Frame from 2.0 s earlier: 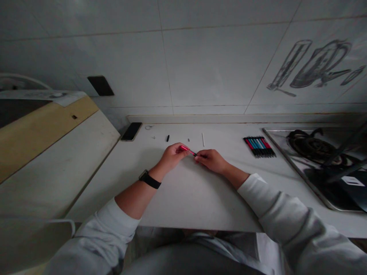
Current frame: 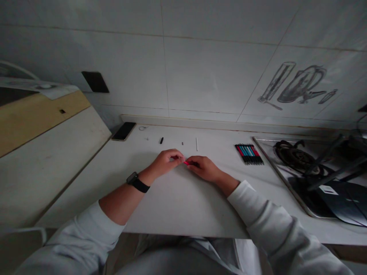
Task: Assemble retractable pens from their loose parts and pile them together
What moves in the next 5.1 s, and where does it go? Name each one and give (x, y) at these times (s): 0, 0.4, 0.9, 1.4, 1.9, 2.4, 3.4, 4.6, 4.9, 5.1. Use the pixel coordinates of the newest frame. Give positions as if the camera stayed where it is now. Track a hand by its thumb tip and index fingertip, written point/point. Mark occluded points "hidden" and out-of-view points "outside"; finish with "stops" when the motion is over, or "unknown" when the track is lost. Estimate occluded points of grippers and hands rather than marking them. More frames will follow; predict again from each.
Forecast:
red pen barrel: (190, 163) (194, 168) (195, 171) stops
black pen grip section: (161, 141) (161, 141) (161, 141) (161, 140) (166, 141) (189, 152) (184, 152) stops
small silver pen tip: (147, 139) (147, 139) hidden hidden hidden (181, 151) stops
left hand: (184, 158)/(184, 159) (149, 139)/(150, 133) (148, 141)/(150, 137) (147, 142)/(148, 143) (158, 141)/(159, 140) (180, 153)/(179, 151) (180, 151)/(177, 152) (180, 154)/(179, 157) (180, 153)/(179, 154) (180, 154)/(179, 154)
right hand: (188, 167)/(185, 166) (194, 170)/(192, 168) (190, 155)/(188, 153) (167, 139)/(163, 140) (169, 142)/(169, 141) (193, 154)/(190, 151) (187, 156)/(186, 154) stops

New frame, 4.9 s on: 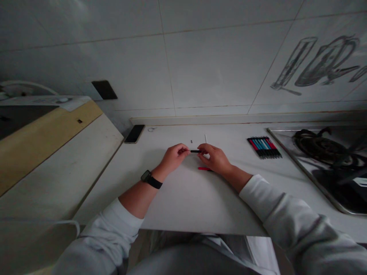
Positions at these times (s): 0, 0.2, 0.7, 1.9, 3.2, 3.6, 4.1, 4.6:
black pen grip section: (195, 151) (194, 152) (194, 152) (185, 144) (194, 147) stops
small pen spring: (192, 141) (192, 141) (192, 141) (192, 141) (204, 145) (201, 148) (199, 151) hidden
left hand: (190, 152)/(189, 152) (190, 152)/(189, 152) (190, 152)/(189, 153) (182, 147)/(182, 147) (191, 150)/(191, 149) (190, 153)/(189, 151) (192, 155)/(191, 153) (192, 154)/(194, 152)
right hand: (199, 155)/(197, 150) (199, 155)/(197, 151) (199, 154)/(198, 153) (197, 143)/(194, 141) (205, 143)/(203, 146) (202, 147)/(202, 147) (200, 152)/(200, 150) (210, 142)/(206, 141)

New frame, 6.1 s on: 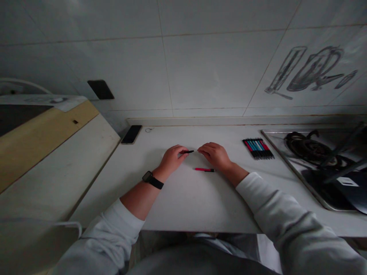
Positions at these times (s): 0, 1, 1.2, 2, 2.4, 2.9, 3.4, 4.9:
red pen barrel: (204, 170) (204, 170) (201, 169) (207, 144) (202, 152) stops
white ink refill: (196, 150) (192, 141) (193, 141) (195, 146) hidden hidden hidden hidden
right hand: (200, 151)/(197, 152) (198, 162)/(201, 161) (199, 171)/(200, 169) (203, 145)/(203, 145) (198, 152)/(199, 152) stops

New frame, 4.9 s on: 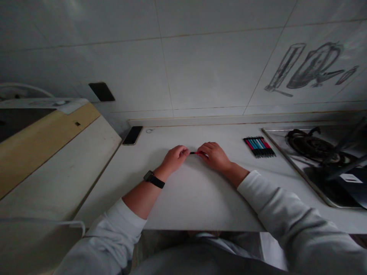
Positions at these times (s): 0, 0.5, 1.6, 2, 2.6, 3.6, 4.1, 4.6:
red pen barrel: (202, 154) (201, 154) (200, 151) (202, 142) (251, 125) (248, 138) (247, 146) (246, 146)
black pen grip section: (192, 153) (191, 154) (191, 151) (193, 151) (250, 136) (250, 148) (254, 155) (252, 154)
right hand: (198, 154)/(198, 153) (198, 155)/(197, 154) (199, 152)/(198, 151) (206, 138)/(205, 137) (247, 119)/(248, 115) (245, 131)/(244, 128) (239, 140)/(242, 137) (238, 141)/(242, 139)

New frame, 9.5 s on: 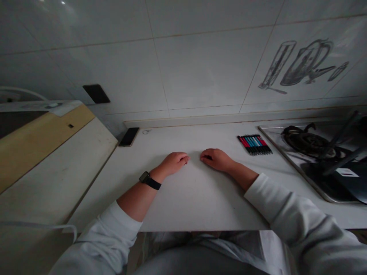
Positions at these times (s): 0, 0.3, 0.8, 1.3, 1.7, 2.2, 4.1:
left hand: (189, 158)/(185, 165) (186, 157)/(188, 161) (206, 160)/(205, 161) (253, 201)/(244, 204) outside/(276, 262) (183, 133)/(183, 135) (192, 161)/(193, 162)
right hand: (202, 159)/(201, 161) (202, 159)/(201, 161) (204, 137)/(202, 138) (209, 119)/(208, 121) (210, 126)/(209, 125) (167, 160)/(168, 161) (241, 147)/(249, 143)

